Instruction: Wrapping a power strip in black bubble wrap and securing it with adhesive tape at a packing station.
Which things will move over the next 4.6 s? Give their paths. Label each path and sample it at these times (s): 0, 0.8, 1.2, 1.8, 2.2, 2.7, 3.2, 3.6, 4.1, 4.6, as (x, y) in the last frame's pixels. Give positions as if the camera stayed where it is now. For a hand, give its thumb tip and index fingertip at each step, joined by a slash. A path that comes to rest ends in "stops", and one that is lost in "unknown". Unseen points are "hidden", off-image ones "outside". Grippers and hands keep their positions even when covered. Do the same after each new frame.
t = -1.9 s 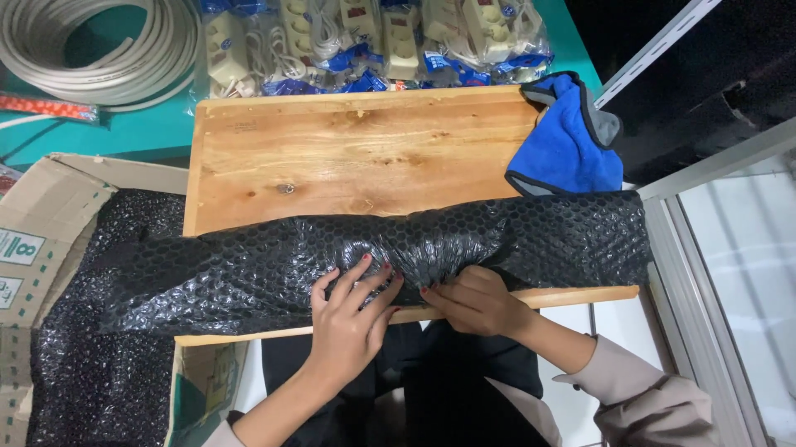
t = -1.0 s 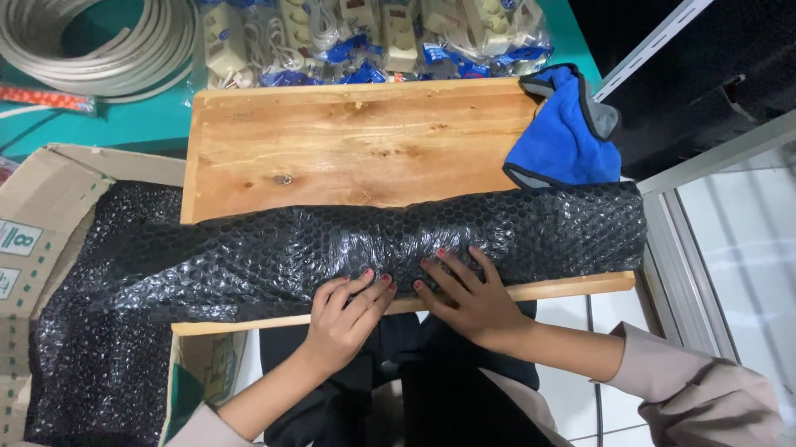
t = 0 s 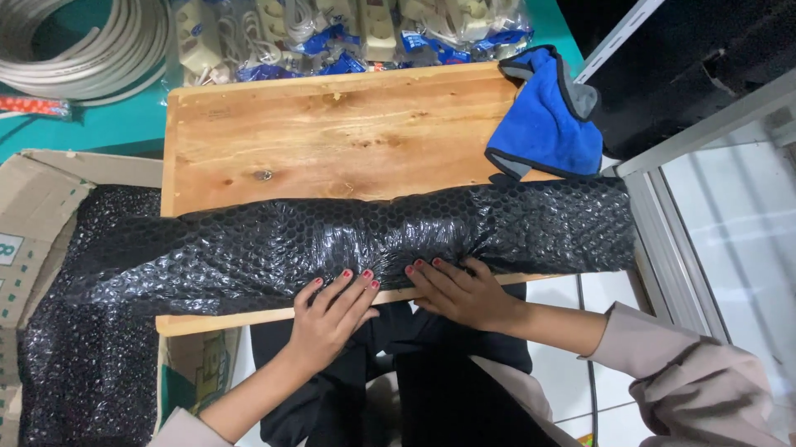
black bubble-wrapped package: (363, 246) (372, 274) (382, 280) (377, 250) (396, 232) (645, 104) stops
left hand: (378, 305)/(376, 286) (362, 302)/(379, 289) (364, 300)/(374, 287) (364, 284)/(368, 267) (392, 293)/(377, 235) outside outside outside outside (468, 50)/(475, 14)
right hand: (413, 300)/(409, 271) (419, 294)/(406, 273) (423, 295)/(408, 281) (436, 264)/(414, 260) (463, 193)/(470, 140) outside outside outside outside outside

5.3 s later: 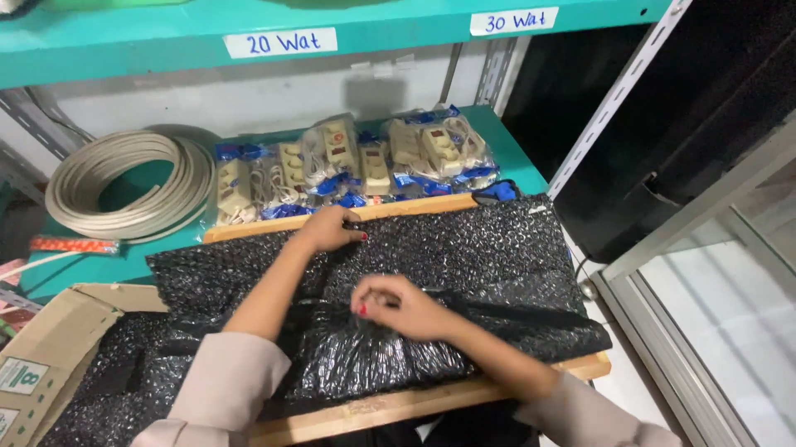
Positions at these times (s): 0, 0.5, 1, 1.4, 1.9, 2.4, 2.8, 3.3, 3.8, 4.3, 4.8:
black bubble-wrapped package: (379, 341) (363, 339) (366, 342) (355, 352) (356, 341) (350, 363) (356, 368) stops
strip of clear adhesive tape: (362, 317) (333, 315) (336, 332) (339, 348) (419, 412) (396, 328) (411, 330) (412, 334) (422, 335) (431, 333) (424, 325)
left hand: (366, 234)/(364, 231) (361, 232)/(366, 228) (364, 230)/(368, 223) (367, 242)/(375, 236) (367, 369)/(381, 355) (388, 416)/(387, 380) (370, 428)/(346, 366) (211, 384)/(198, 335) (201, 363)/(174, 379) (300, 352)/(282, 296) (373, 440)/(371, 369)
right hand: (356, 307)/(352, 308) (319, 306)/(319, 309) (327, 333)/(325, 335) (333, 350)/(331, 353) (420, 397)/(412, 397) (404, 332)/(398, 300) (421, 334)/(413, 316) (434, 343)/(417, 322) (431, 344)/(421, 321) (437, 339)/(426, 319) (428, 330)/(413, 312)

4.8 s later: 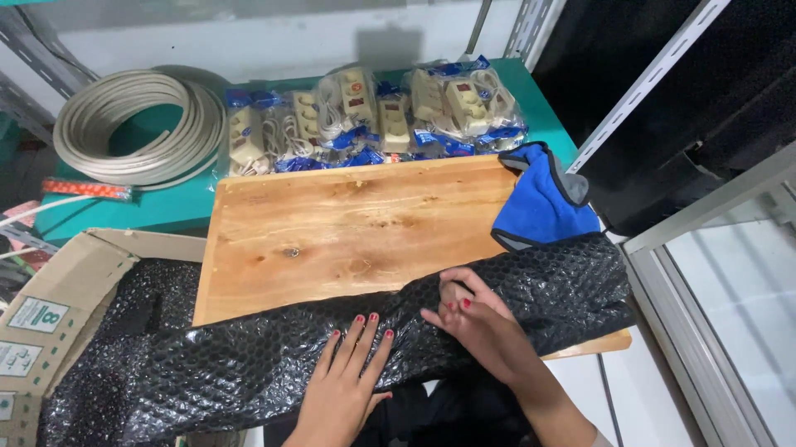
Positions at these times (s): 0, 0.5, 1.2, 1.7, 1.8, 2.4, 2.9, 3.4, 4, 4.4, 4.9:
black bubble-wrapped package: (386, 338) (389, 339) (388, 343) (394, 338) (395, 334) (411, 325) (389, 335) (387, 333) (377, 323) stops
strip of clear adhesive tape: (453, 294) (446, 311) (463, 309) (470, 322) (471, 325) (480, 318) (452, 343) (418, 363) (411, 342) stops
left hand: (389, 399)/(391, 333) (405, 395)/(384, 329) (282, 340)/(275, 334) (443, 276)/(431, 282) (444, 277)/(425, 280) (432, 379)/(411, 301) (416, 384)/(405, 345) (412, 379)/(405, 360) (413, 366)/(406, 358) (406, 374)/(400, 365) (408, 372)/(407, 339)
right hand: (457, 300)/(441, 280) (452, 315)/(435, 294) (467, 314)/(451, 297) (472, 329)/(451, 312) (473, 329)/(451, 314) (485, 319)/(461, 303) (455, 343)/(441, 328) (422, 369)/(418, 345) (416, 339)/(428, 340) (414, 340)/(439, 354) (414, 340)/(437, 355)

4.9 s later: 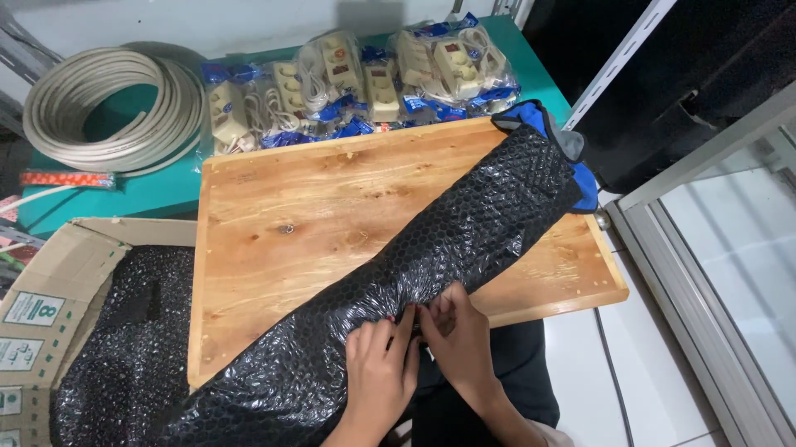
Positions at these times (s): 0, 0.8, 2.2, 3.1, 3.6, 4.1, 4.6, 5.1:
strip of clear adhesive tape: (417, 310) (417, 310) (425, 330) (427, 331) (425, 328) (426, 311) stops
left hand: (416, 339)/(412, 306) (415, 338)/(412, 303) (411, 340)/(399, 292) (412, 338)/(410, 303) (416, 345)/(402, 296) (415, 325)/(397, 269) stops
right hand: (419, 307)/(444, 320) (421, 311)/(442, 322) (438, 334)/(460, 335) (439, 334)/(453, 332) (438, 335)/(462, 342) (435, 312)/(451, 295) (437, 320)/(461, 300) (434, 320)/(459, 289)

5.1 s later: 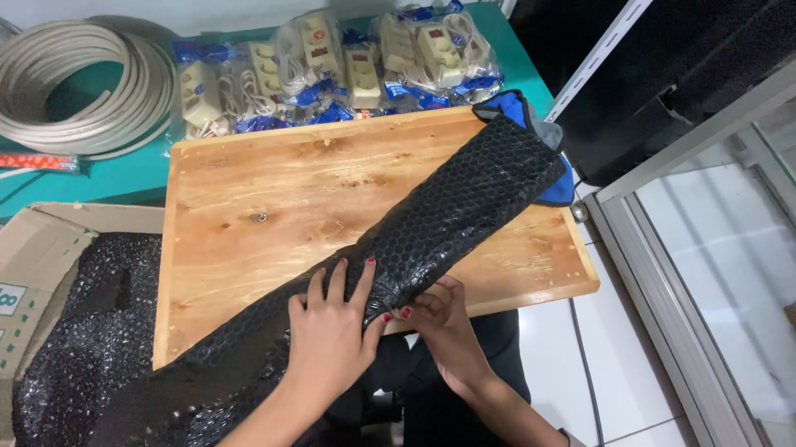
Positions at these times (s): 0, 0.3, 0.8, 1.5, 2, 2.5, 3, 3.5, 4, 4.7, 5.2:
black bubble-wrapped package: (358, 283) (356, 283) (355, 284) (350, 277) (337, 253) (340, 251) (340, 256) (348, 264) (359, 273) (361, 289) (376, 278)
strip of clear adhesive tape: (396, 307) (394, 308) (396, 308) (387, 299) (364, 247) (363, 243) (364, 257) hidden hidden (372, 304) (354, 291)
left hand: (385, 318)/(369, 261) (384, 318)/(368, 259) (384, 321)/(369, 262) (377, 306)/(363, 249) (357, 284)/(339, 232) (350, 289)/(340, 232) (351, 297)/(337, 234) (366, 312)/(336, 245) (369, 328)/(342, 253) (338, 369)/(319, 291) (252, 292)/(262, 229)
right hand: (406, 312)/(432, 281) (399, 314)/(403, 295) (407, 316)/(403, 316) (392, 303)/(392, 309) (360, 260)/(364, 260) (367, 252)/(385, 253) (371, 269)/(396, 258) (371, 309)/(357, 277) (390, 313)/(373, 222) (441, 251)/(403, 245) (468, 316)/(426, 307)

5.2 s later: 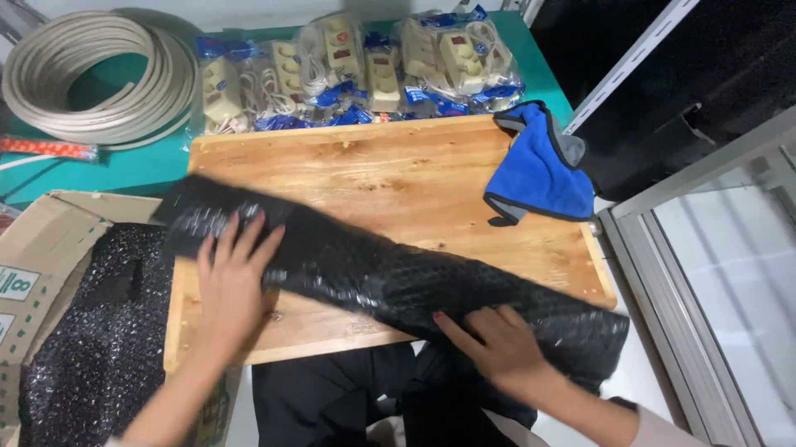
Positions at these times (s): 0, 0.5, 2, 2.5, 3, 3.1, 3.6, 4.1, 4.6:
black bubble-wrapped package: (392, 283) (375, 267) (378, 255) (405, 243) (404, 253) (404, 246) (413, 249) (410, 238) (413, 250)
strip of clear adhesive tape: (369, 296) (356, 275) hidden hidden hidden hidden hidden hidden hidden
left hand: (266, 291)/(281, 228) (264, 131)/(275, 117) (399, 160)/(381, 174) (446, 151)/(428, 143) (340, 89)/(333, 81) (325, 89)/(321, 75) (390, 366)/(432, 335) (390, 340)/(410, 323) (372, 358)/(393, 340)
right hand: (483, 327)/(442, 316) (484, 356)/(472, 317) (459, 345)/(470, 366) (448, 375)/(443, 377) (510, 441)/(509, 433) (518, 438)/(504, 416) (483, 350)/(459, 326) (465, 350)/(433, 321) (503, 380)/(476, 365)

